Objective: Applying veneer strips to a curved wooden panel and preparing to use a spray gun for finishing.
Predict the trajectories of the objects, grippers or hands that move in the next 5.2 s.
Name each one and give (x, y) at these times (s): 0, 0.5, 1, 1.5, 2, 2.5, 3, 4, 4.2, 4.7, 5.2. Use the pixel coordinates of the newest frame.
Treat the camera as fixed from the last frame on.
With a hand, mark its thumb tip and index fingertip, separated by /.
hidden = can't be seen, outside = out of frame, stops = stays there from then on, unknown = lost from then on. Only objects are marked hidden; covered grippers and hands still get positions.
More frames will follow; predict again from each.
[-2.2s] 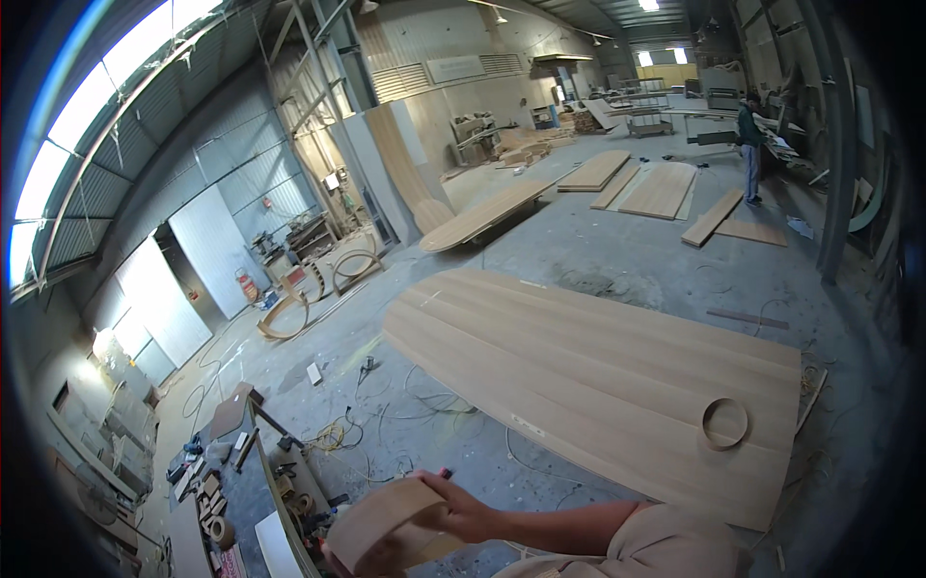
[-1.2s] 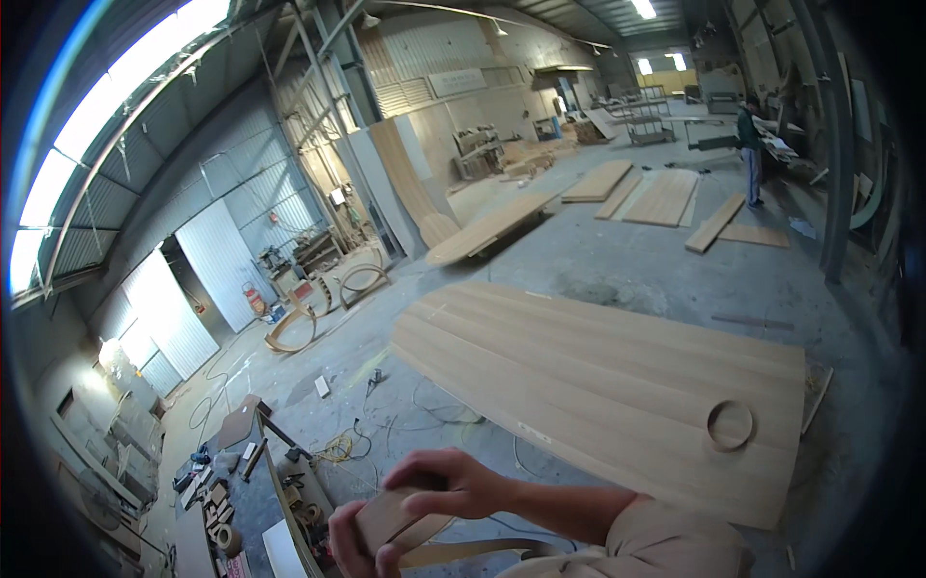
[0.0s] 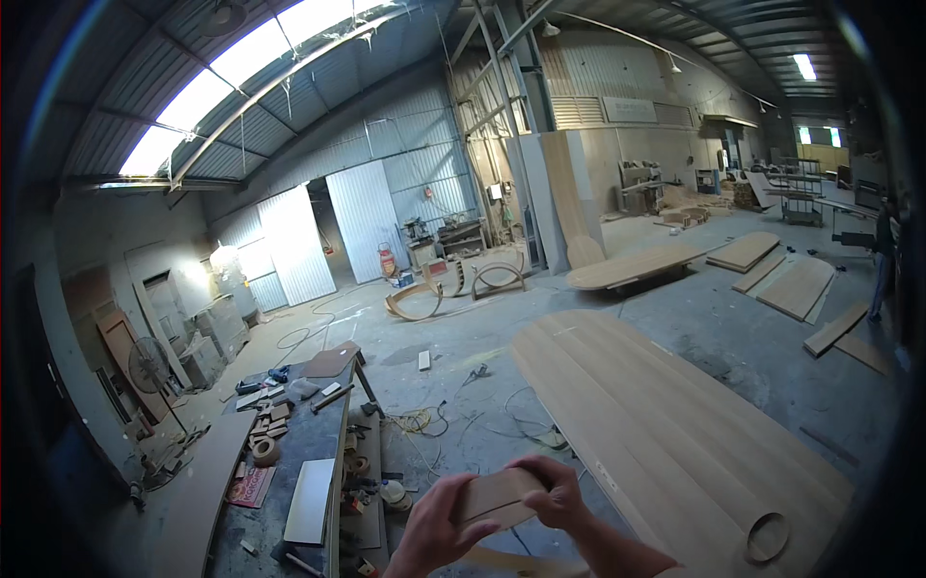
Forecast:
coiled roll of wood veneer strip: (499, 499) (502, 511) (503, 512) (489, 504) (476, 509) (470, 511) (475, 506) (453, 532) (429, 563) outside outside
left hand: (493, 522)/(467, 487) (508, 527)/(479, 503) (512, 512)/(488, 487) (496, 508)/(474, 493) (480, 513)/(460, 492) (453, 515)/(442, 500) (440, 517)/(439, 499) (451, 530)/(433, 528) (424, 571)/(419, 575) outside outside
right hand: (520, 492)/(512, 468) (514, 508)/(504, 492) (517, 500)/(508, 483) (518, 497)/(508, 476) (529, 490)/(499, 488) (532, 483)/(503, 486) (539, 483)/(504, 487) (496, 508)/(485, 529) (465, 550)/(454, 564) outside outside

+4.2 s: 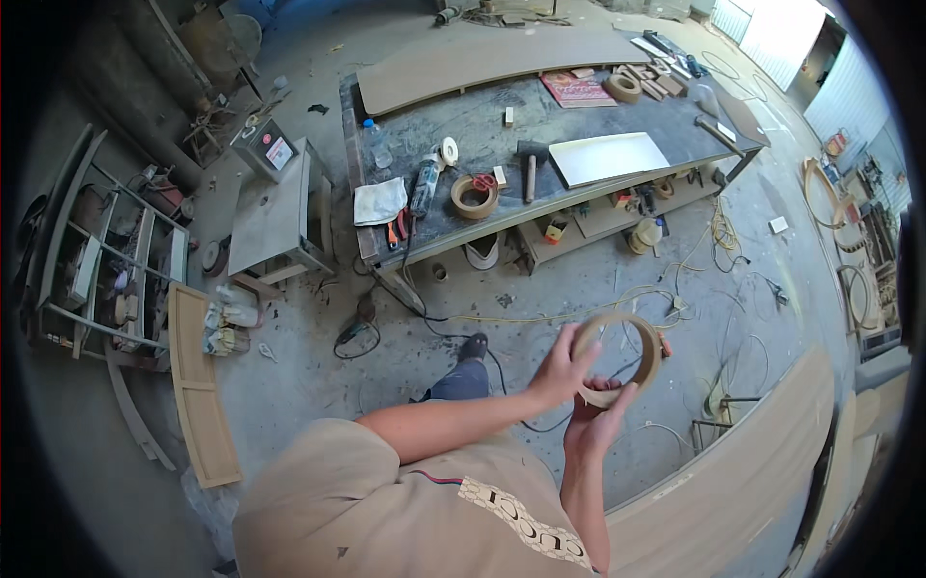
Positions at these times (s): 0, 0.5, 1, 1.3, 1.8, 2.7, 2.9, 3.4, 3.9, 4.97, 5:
coiled roll of wood veneer strip: (615, 358) (499, 165) (479, 151) (491, 143) stops
left hand: (599, 347)/(589, 334) (482, 170)/(493, 183) (471, 153)/(466, 167) (501, 187)/(490, 180) (534, 482)/(542, 487) (617, 446)/(630, 453) (645, 385)/(652, 384) (689, 325)/(687, 323) (663, 291)/(661, 293) (775, 237)/(771, 239) (774, 241)/(770, 243)
right hand: (633, 388)/(611, 373) (544, 435)/(539, 440) (501, 431)/(497, 435) (506, 424)/(504, 426) (426, 501)/(421, 498) (453, 513)/(449, 512) (518, 525)/(509, 524) (602, 472)/(597, 474) (765, 389)/(760, 392) (789, 300)/(786, 302) (787, 297)/(784, 299)

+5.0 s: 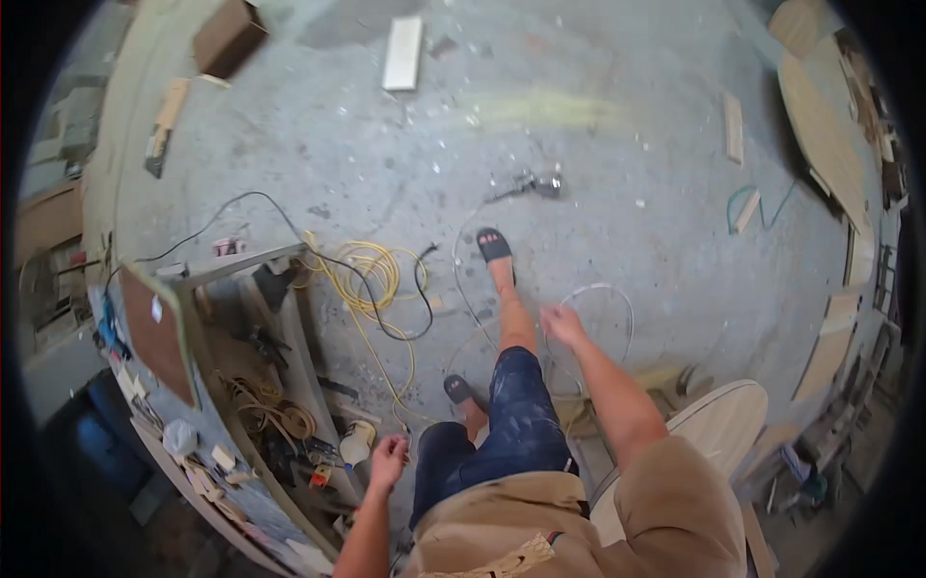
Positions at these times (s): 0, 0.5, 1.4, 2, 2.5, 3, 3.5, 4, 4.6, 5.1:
metal spray gun with cup: (537, 185) (537, 185) (445, 179) (307, 503) outside outside outside outside outside outside
curved wooden panel with one white face: (319, 557) (319, 557) (319, 557) (319, 557) (319, 557) (319, 557) (319, 557) (319, 557) (317, 554) (286, 551)
left hand: (404, 434)/(406, 435) (455, 264)/(459, 265) (442, 450)/(443, 442) (497, 557)/(500, 552) outside outside outside (357, 573)/(329, 564) (343, 558)/(312, 547) (288, 557)/(282, 549)
right hand: (542, 306)/(541, 315) (523, 198)/(527, 211) (442, 221)/(448, 204) (340, 506)/(317, 492) outside outside outside outside outside outside

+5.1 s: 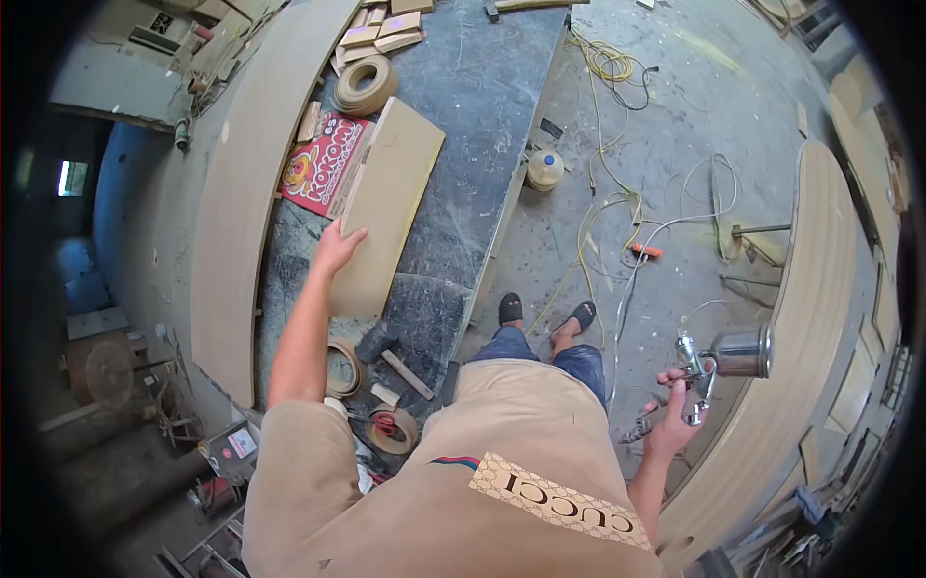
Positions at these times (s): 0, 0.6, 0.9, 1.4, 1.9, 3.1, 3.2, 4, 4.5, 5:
metal spray gun with cup: (715, 366) (764, 548) outside outside outside outside outside outside outside outside
curved wooden panel with one white face: (382, 207) (395, 201) (545, 235) (688, 486) (649, 573) outside stops
left hand: (364, 231)/(357, 221) (372, 230)/(368, 216) (497, 270)/(492, 254) (673, 477)/(677, 465) (647, 567)/(650, 559) outside/(626, 573) outside/(625, 574) outside outside outside
right hand: (681, 383)/(687, 370) (744, 545)/(765, 538) outside outside outside outside outside outside outside outside

